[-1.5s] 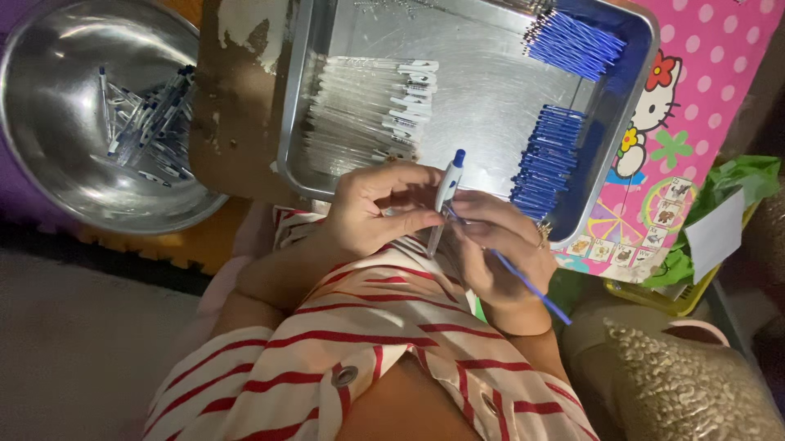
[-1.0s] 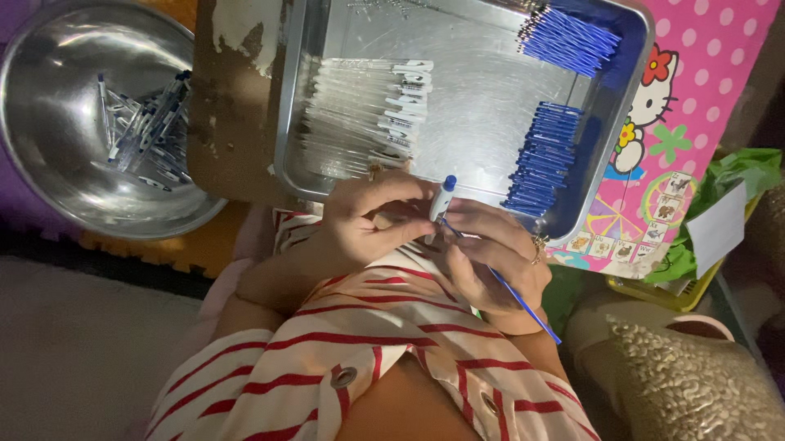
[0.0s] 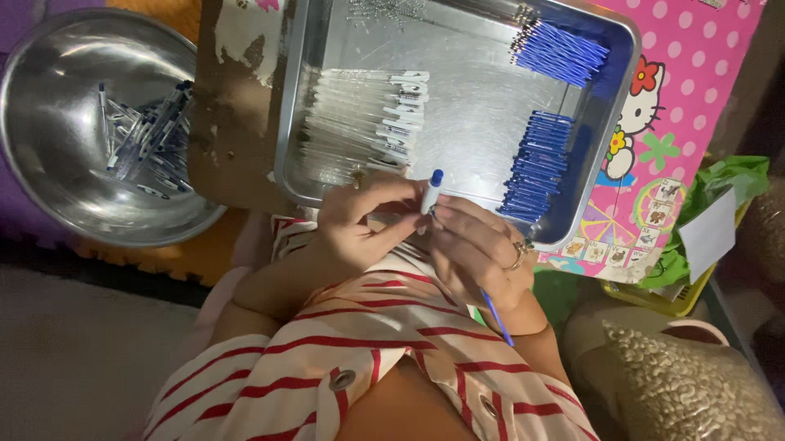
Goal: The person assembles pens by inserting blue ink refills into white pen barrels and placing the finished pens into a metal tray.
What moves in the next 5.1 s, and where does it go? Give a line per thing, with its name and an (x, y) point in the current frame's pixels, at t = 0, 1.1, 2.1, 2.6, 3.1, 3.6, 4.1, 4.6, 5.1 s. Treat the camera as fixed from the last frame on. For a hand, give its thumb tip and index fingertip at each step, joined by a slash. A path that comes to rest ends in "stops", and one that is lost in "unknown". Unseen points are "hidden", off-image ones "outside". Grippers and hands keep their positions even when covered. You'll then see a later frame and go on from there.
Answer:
blue ink refill: (481, 292) (521, 184) (527, 180) (544, 169) (557, 178) (659, 184) (564, 195) (496, 203) (484, 196)
clear and white pen barrel: (429, 203) (441, 251) (439, 240) (430, 241) (427, 243) (416, 234) (403, 221) (418, 228) (404, 150)
blue pen plunger: (435, 179) (480, 207) (482, 198) (486, 188) (495, 187) (597, 149) (557, 149) hidden hidden
blue ink refill: hidden (425, 275) (420, 262) (412, 261) (408, 263) (398, 253) (394, 239) (406, 239) (424, 158)
left hand: (424, 214)/(428, 189) (440, 264)/(455, 230) (442, 248)/(455, 218) (436, 247)/(453, 214) (429, 253)/(449, 221) (419, 240)/(438, 216) (405, 223)/(417, 196) (429, 229)/(441, 194) (391, 155)/(397, 137)
right hand: (428, 240)/(436, 240) (480, 200)/(485, 200) (476, 185)/(491, 185) (492, 165)/(494, 172) (511, 172)/(505, 166) (612, 153)/(613, 151) (573, 154)/(575, 151) (454, 209)/(459, 186) (455, 175)/(447, 165)

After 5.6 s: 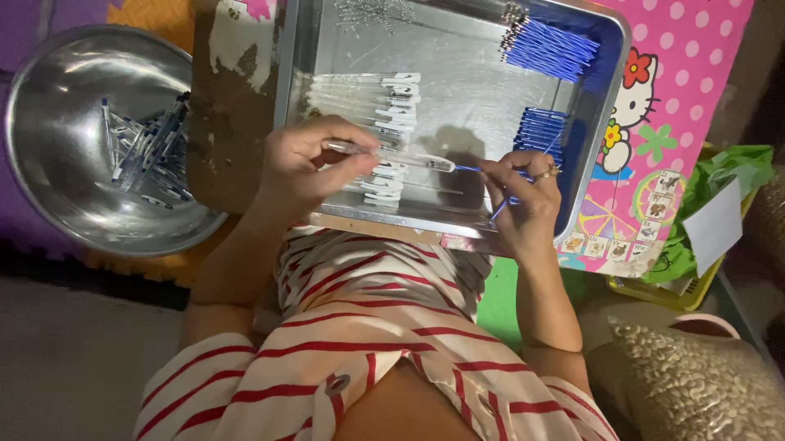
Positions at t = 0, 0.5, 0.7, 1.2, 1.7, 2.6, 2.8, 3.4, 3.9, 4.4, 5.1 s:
blue ink refill: (509, 200) (516, 199) (533, 184) (524, 185) (562, 172) (620, 38) (512, 135) (435, 131) (441, 61) (417, 57) (527, 150)
clear and white pen barrel: (389, 154) (348, 135) (354, 134) (368, 133) (339, 121) (268, 93) (313, 128) (361, 94) (367, 70) stops
blue ink refill: (460, 168) (479, 168) (487, 161) (477, 164) (541, 115) (556, 36) hidden hidden hidden hidden hidden
left hand: (377, 159)/(373, 141) (339, 120)/(341, 125) (321, 165)/(357, 80) (417, 143)/(447, 135) (392, 17)/(410, 17) (197, 21)/(249, 33) (280, 159)/(273, 57) (236, 143)/(210, 101) (80, 174)/(62, 168) (196, 153)/(191, 157) (140, 180)/(133, 186)
right hand: (480, 170)/(477, 164) (489, 172)/(486, 166) (505, 166)/(500, 156) (494, 168)/(487, 158) (558, 132)/(556, 123) (564, 68)/(567, 62) (490, 111)/(484, 101) (402, 122)/(401, 113) (420, 64)/(407, 57) (381, 67)/(377, 52) (494, 153)/(493, 146)

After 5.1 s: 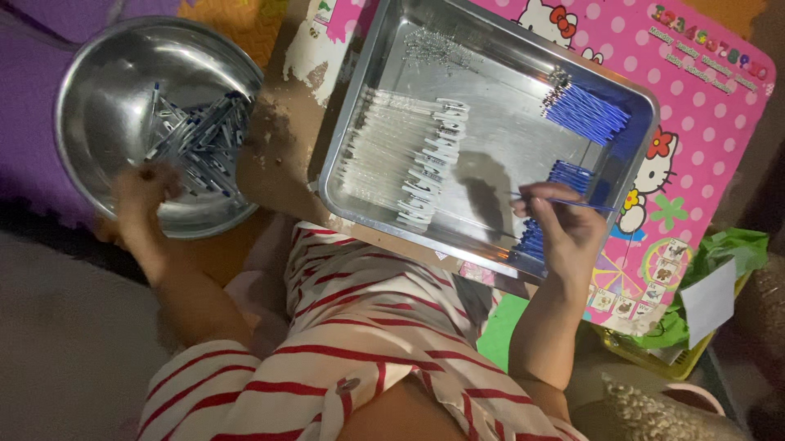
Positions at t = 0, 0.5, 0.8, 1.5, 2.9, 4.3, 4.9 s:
blue ink refill: (564, 202) (563, 211) (576, 199) (584, 240) (539, 321) (604, 243) (689, 276)
clear and white pen barrel: hidden (428, 160) (465, 231) (484, 241) (487, 236) (490, 271) (457, 254)
blue pen plunger: hidden (521, 170) (548, 215) (510, 184) (496, 208) (542, 222) (633, 227)
blue ink refill: hidden (410, 158) (452, 234) (476, 260) hidden (477, 286) (454, 251)
left hand: (188, 167)/(178, 171) (457, 175)/(452, 154) (493, 238)/(500, 222) (490, 265)/(494, 258) (483, 246)/(493, 239) (484, 286)/(503, 284) (452, 258)/(469, 258)
right hand: (533, 199)/(532, 193) (534, 212)/(540, 199) (535, 221)/(526, 206) (542, 243)/(558, 241) (489, 266)/(496, 263) (559, 210)/(534, 214) (634, 232)/(627, 229)

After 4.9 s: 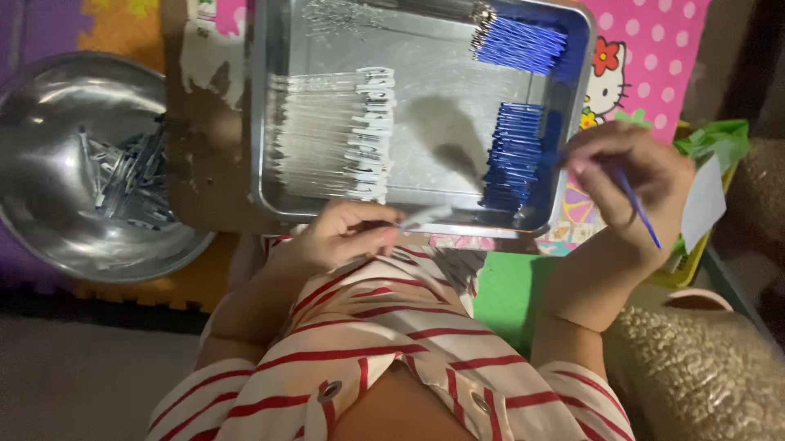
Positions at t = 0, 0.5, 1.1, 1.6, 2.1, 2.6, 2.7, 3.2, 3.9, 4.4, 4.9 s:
blue ink refill: (629, 196) (538, 178) (489, 226) (473, 202) (493, 203) (512, 208) (509, 211) (521, 145) (535, 60) (438, 133) (410, 159)
clear and white pen barrel: (399, 229) (376, 206) (393, 214) (368, 180) (339, 163) (334, 173) (333, 160) (328, 77) outside (321, 41) (326, 132)
blue pen plunger: (564, 157) (524, 142) hidden hidden hidden hidden hidden hidden hidden hidden hidden
blue ink refill: (388, 229) (373, 208) (384, 218) (380, 179) (434, 173) (431, 179) (427, 184) (465, 119) (518, 27) hidden hidden
left hand: (393, 235)/(414, 230) (373, 211)/(389, 203) (389, 220)/(398, 198) (374, 184)/(380, 161) (308, 166)/(322, 152) (350, 167)/(356, 157) (393, 195)/(395, 174) (377, 117)/(385, 119) outside outside outside
right hand: (565, 162)/(559, 161) (537, 139)/(540, 139) (436, 210)/(443, 181) (428, 181)/(422, 172) (450, 178)/(452, 172) (469, 186)/(474, 181) (463, 189)/(468, 184) (476, 144)/(469, 136) (553, 12)/(549, 16) (374, 100)/(373, 75) (369, 139)/(373, 128)

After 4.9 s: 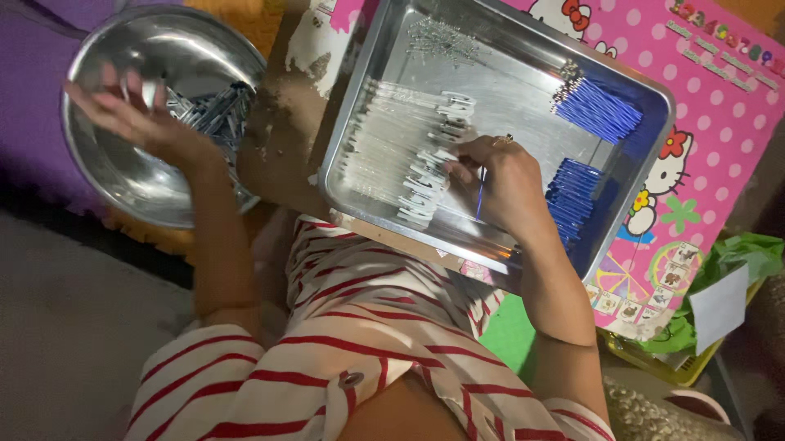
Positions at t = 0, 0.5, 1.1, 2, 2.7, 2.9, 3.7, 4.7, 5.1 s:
blue ink refill: (481, 190) (471, 188) (526, 178) (609, 176) (646, 215) (675, 226) (610, 299) (586, 303) (652, 228)
clear and white pen barrel: hidden hidden hidden (467, 156) (490, 221) (515, 202) (537, 217) (521, 196) (527, 247)
blue pen plunger: hidden hidden hidden hidden hidden (588, 178) (590, 177) (557, 159) (595, 229)
blue ink refill: hidden hidden hidden hidden (477, 221) (496, 208) (517, 231) hidden hidden
left hand: (110, 106)/(75, 89) (222, 153)/(214, 155) (202, 160)/(204, 168) (455, 174)/(501, 130) (445, 206)/(488, 210) (487, 221)/(514, 198) (518, 248)/(538, 203) (508, 230)/(522, 191) (510, 260)/(531, 239)
right hand: (449, 162)/(454, 152) (442, 167)/(446, 155) (483, 147)/(477, 155) (548, 178)/(560, 171) (546, 229)/(559, 222) (578, 209)/(589, 202) (548, 240)/(567, 257) (541, 257)/(545, 245) (610, 243)/(610, 214)

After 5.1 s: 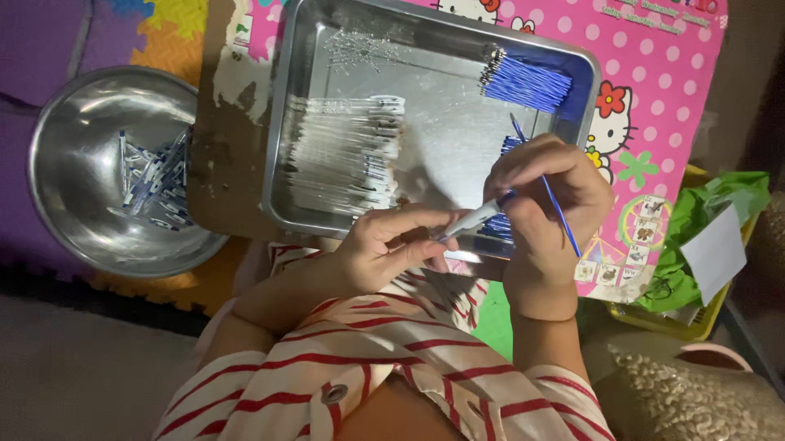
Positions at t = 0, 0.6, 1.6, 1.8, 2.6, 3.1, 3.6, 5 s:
blue ink refill: (547, 186) (555, 202) (554, 201) (539, 210) (508, 196) (466, 217) (475, 204) (547, 120)
clear and white pen barrel: (451, 229) (448, 235) (402, 214) (407, 214) (399, 200) (375, 171) (295, 138) (354, 34)
blue pen plunger: (504, 198) (507, 208) (529, 178) (524, 174) hidden hidden hidden hidden
blue ink refill: hidden (432, 244) (397, 219) (403, 219) (387, 205) (403, 187) (428, 173) (522, 76)
left hand: (437, 245)/(455, 220) (427, 254)/(459, 234) (393, 225)/(416, 199) (397, 227)/(419, 200) (352, 221)/(404, 192) (373, 179)/(378, 164) (289, 138)/(314, 123) (341, 27)/(356, 30)
right hand: (508, 209)/(513, 181) (510, 206)/(506, 195) (528, 176)/(535, 176) (527, 174)/(531, 176) (455, 178)/(455, 168) (429, 202)/(427, 190) (445, 187)/(447, 181) (563, 76)/(557, 74)

